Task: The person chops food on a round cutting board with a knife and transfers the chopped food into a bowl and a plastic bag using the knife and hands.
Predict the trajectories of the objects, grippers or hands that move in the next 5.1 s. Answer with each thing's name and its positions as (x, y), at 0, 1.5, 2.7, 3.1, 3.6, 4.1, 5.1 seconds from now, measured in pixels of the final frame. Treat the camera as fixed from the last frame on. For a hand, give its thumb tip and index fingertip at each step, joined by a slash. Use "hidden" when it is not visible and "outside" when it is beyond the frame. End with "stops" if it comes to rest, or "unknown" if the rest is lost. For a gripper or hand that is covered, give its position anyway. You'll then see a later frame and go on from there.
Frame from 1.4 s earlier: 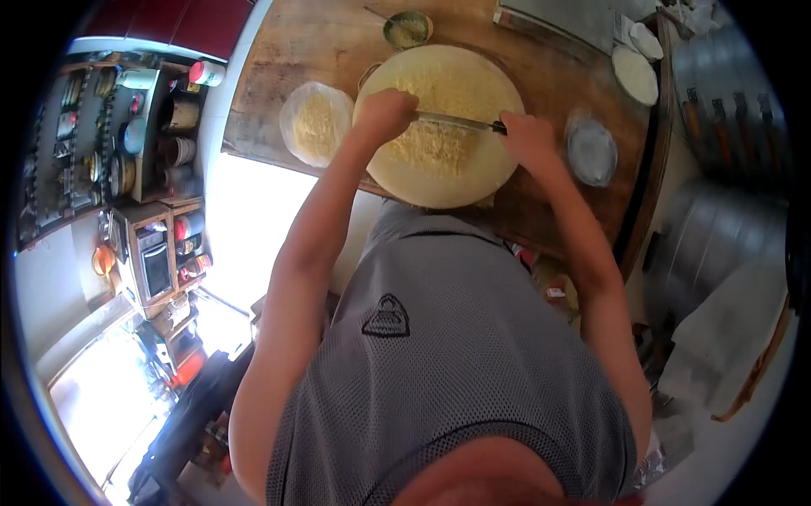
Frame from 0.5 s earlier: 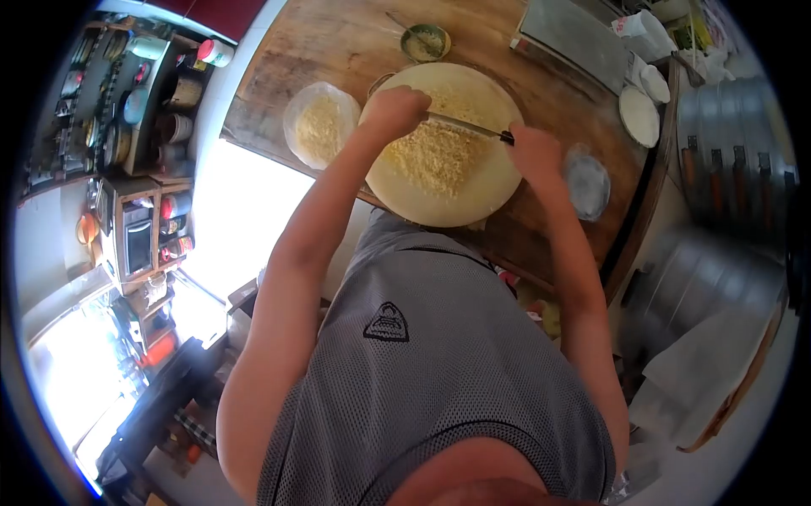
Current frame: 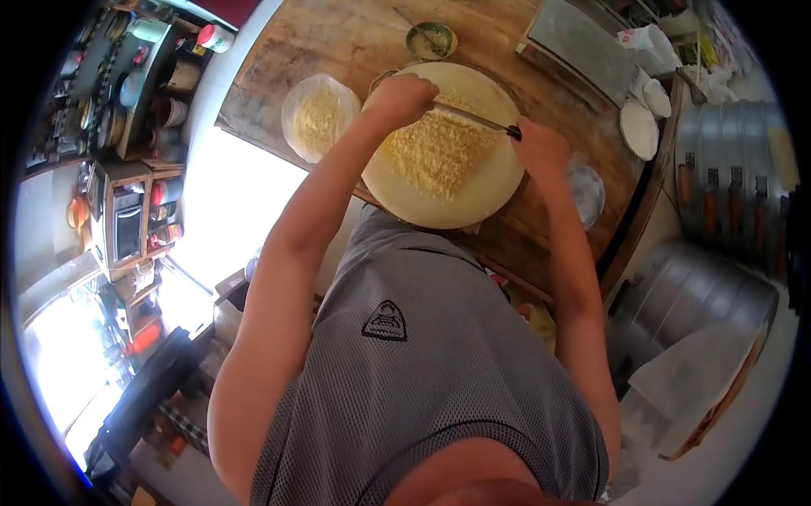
black-handled kitchen knife: (475, 118) (463, 161) (396, 132) (404, 134) (411, 136) (424, 141) (446, 156)
left hand: (431, 105)/(423, 100) (417, 151)/(409, 145) (408, 92)/(418, 87) (415, 96)/(424, 89) (426, 102)/(434, 98) (440, 105)/(447, 101) (462, 115)/(469, 110)
right hand: (513, 134)/(522, 131) (503, 179)/(508, 176) (374, 166)/(384, 181) (382, 168)/(390, 183) (388, 171)/(394, 186) (399, 176)/(405, 191) (417, 189)/(424, 203)

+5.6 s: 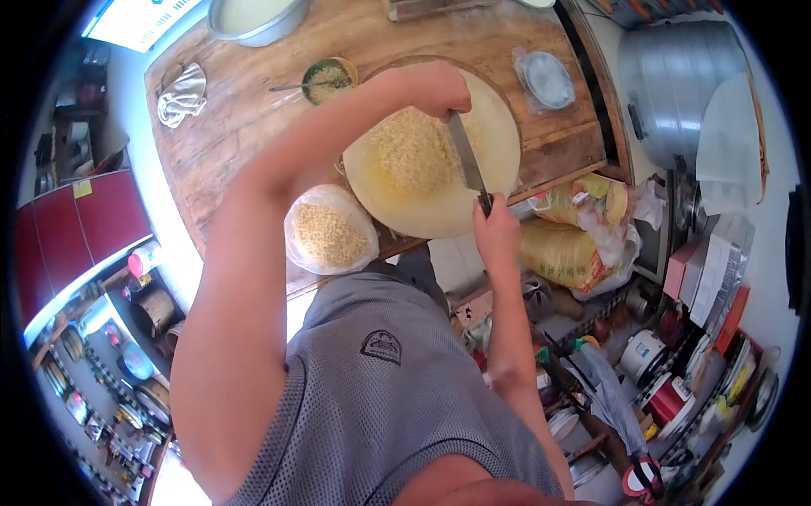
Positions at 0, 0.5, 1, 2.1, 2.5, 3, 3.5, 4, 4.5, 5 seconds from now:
black-handled kitchen knife: (469, 159) (474, 157) (481, 155) (499, 161) (408, 200) (408, 192) (394, 182) (436, 181) (451, 215) (467, 100)
pile of chopped yellow food: (421, 149) (421, 149) (421, 149) (421, 149) (421, 149) (421, 149) (421, 149) (455, 147) (451, 144) (447, 145)
left hand: (442, 121)/(445, 110) (448, 117)/(451, 107) (460, 113)/(461, 104) (478, 120)/(481, 111) (379, 152)/(383, 148) (383, 146)/(384, 137) (375, 133)/(378, 128) (432, 128)/(437, 121) (406, 201)/(404, 197) (421, 99)/(412, 95)
right hand: (476, 202)/(489, 206) (481, 196)/(492, 200) (489, 195)/(499, 197) (506, 201)/(515, 204) (421, 246)/(435, 244) (422, 233)/(434, 233) (402, 233)/(416, 233) (428, 230)/(439, 231) (485, 236)/(494, 227) (506, 112)/(510, 104)

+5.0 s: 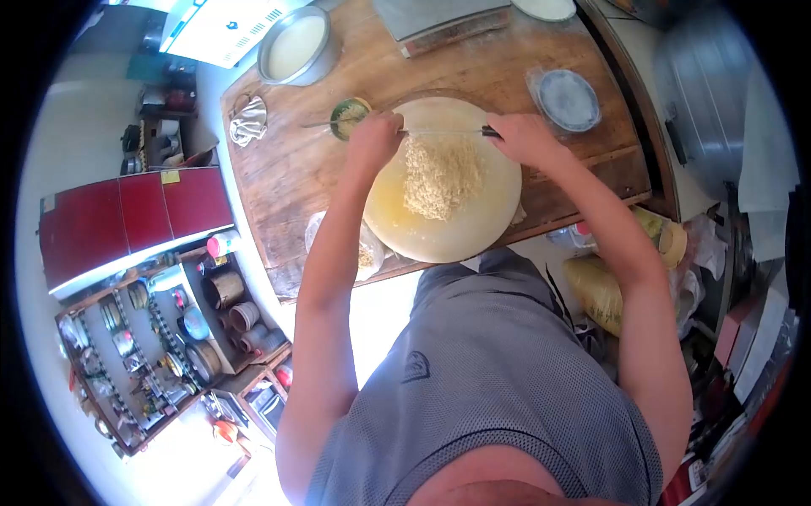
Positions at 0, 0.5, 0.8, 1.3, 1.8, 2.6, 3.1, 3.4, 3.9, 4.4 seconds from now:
black-handled kitchen knife: (447, 132) (457, 147) (455, 185) (451, 181) (451, 168) (454, 144) (434, 208) (422, 208) stops
left hand: (405, 134)/(396, 131) (413, 154)/(404, 152) (411, 195)/(402, 194) (407, 187)/(400, 187) (408, 175)/(399, 173) (411, 150)/(403, 148) (397, 180)/(393, 173) (397, 173)/(395, 164) (405, 163)/(404, 158) (407, 164)/(407, 157)
right hand: (489, 139)/(496, 130) (503, 152)/(508, 141) (504, 183)/(508, 172) (497, 181)/(500, 174) (495, 168)/(498, 158) (499, 139)/(502, 132) (458, 244)/(475, 237) (434, 245)/(452, 246) stops

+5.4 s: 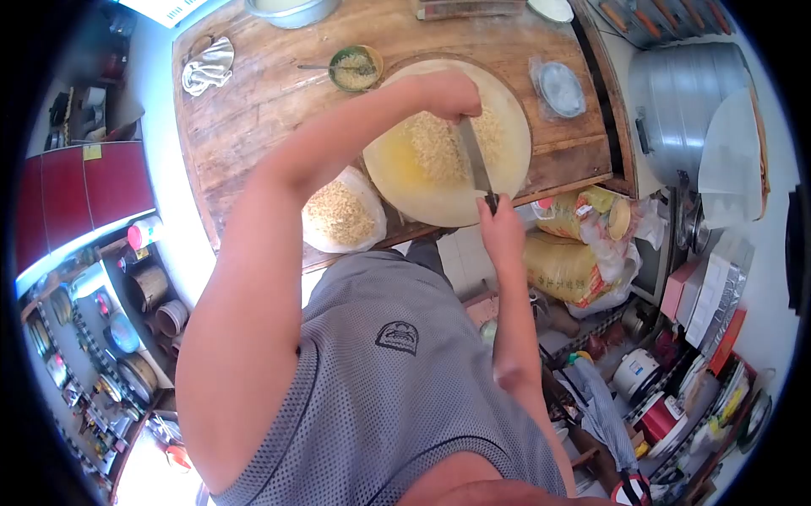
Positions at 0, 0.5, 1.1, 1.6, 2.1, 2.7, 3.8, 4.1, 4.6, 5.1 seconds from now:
black-handled kitchen knife: (476, 159) (479, 158) (493, 157) (495, 155) (502, 157) (513, 161) (485, 172) (487, 183) (487, 169) (482, 160)
left hand: (455, 120)/(458, 113) (462, 119)/(465, 112) (480, 112)/(481, 108) (482, 113)/(485, 108) (493, 112)/(495, 109) (506, 115)/(508, 115) (459, 124)/(459, 122) (432, 175)/(430, 172) stops
right hand: (480, 201)/(495, 209) (483, 198)/(496, 204) (493, 195)/(505, 203) (498, 190)/(508, 198) (503, 194)/(513, 202) (513, 196)/(522, 203) (496, 210)/(512, 216) (518, 199)/(534, 195) (527, 165)/(530, 164) (522, 152)/(523, 149)

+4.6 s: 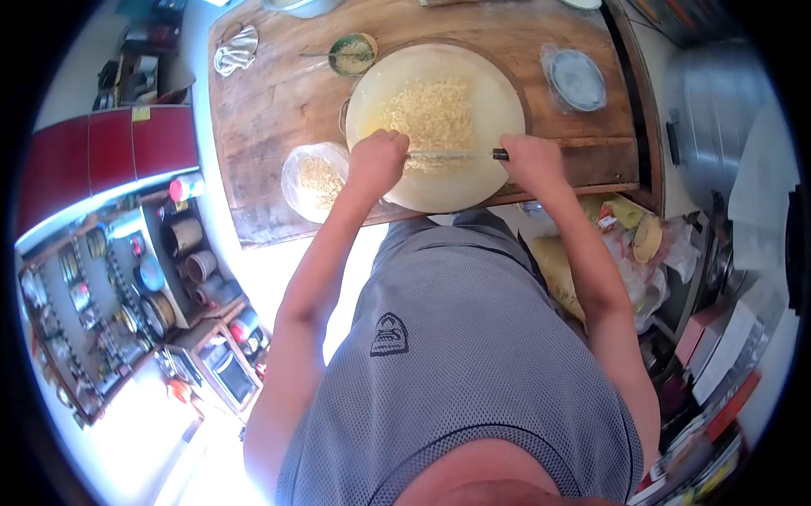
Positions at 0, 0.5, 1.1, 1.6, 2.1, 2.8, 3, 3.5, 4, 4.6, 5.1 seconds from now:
black-handled kitchen knife: (456, 154) (455, 144) (456, 126) (453, 115) (451, 109) (446, 98) (447, 89) (445, 79) (448, 73) (405, 155) (401, 152)
left hand: (406, 155)/(400, 152) (406, 154)/(398, 152) (405, 136)/(397, 135) (403, 132)/(396, 130) (398, 123)/(392, 121) (401, 111)/(396, 111) (399, 105)/(393, 104) (397, 94)/(391, 92) (400, 87)/(392, 85) (384, 111)/(383, 106) (387, 105)/(386, 102)
right hand: (505, 153)/(510, 153) (502, 139)/(505, 136) (503, 118)/(508, 114) (499, 110)/(506, 104) (495, 101)/(500, 97) (489, 90)/(495, 85) (491, 81)/(495, 75) (489, 69)/(495, 65) (489, 66)/(498, 61) (414, 197)/(435, 199) (401, 188)/(421, 196)

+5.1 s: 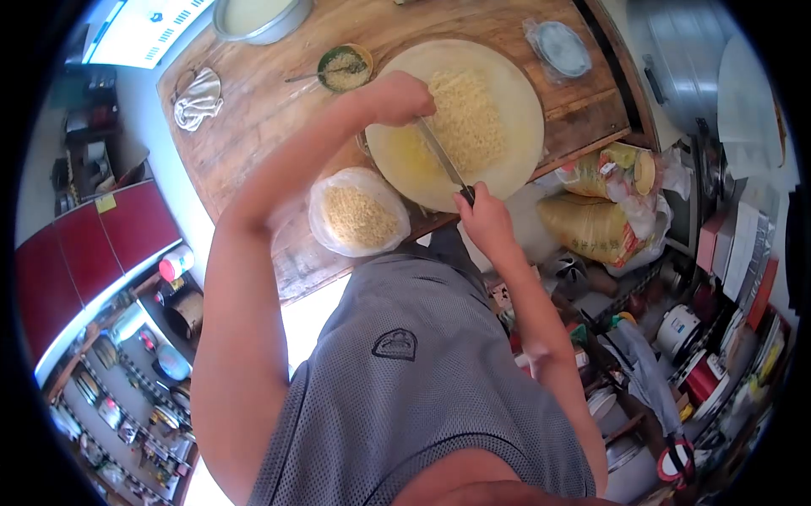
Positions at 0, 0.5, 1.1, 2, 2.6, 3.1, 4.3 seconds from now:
black-handled kitchen knife: (445, 159) (448, 155) (457, 155) (474, 150) (480, 148) (490, 144) (499, 139)
left hand: (414, 114)/(413, 111) (420, 110)/(420, 107) (426, 109)/(427, 105) (444, 105)/(445, 98) (451, 103)/(453, 96) (461, 97)/(462, 93) (471, 90)/(473, 89)
right hand: (455, 196)/(474, 198) (457, 193)/(476, 198) (467, 193)/(486, 197) (484, 190)/(500, 195) (489, 187)/(505, 194) (499, 183)/(513, 191) (506, 174)/(519, 181)

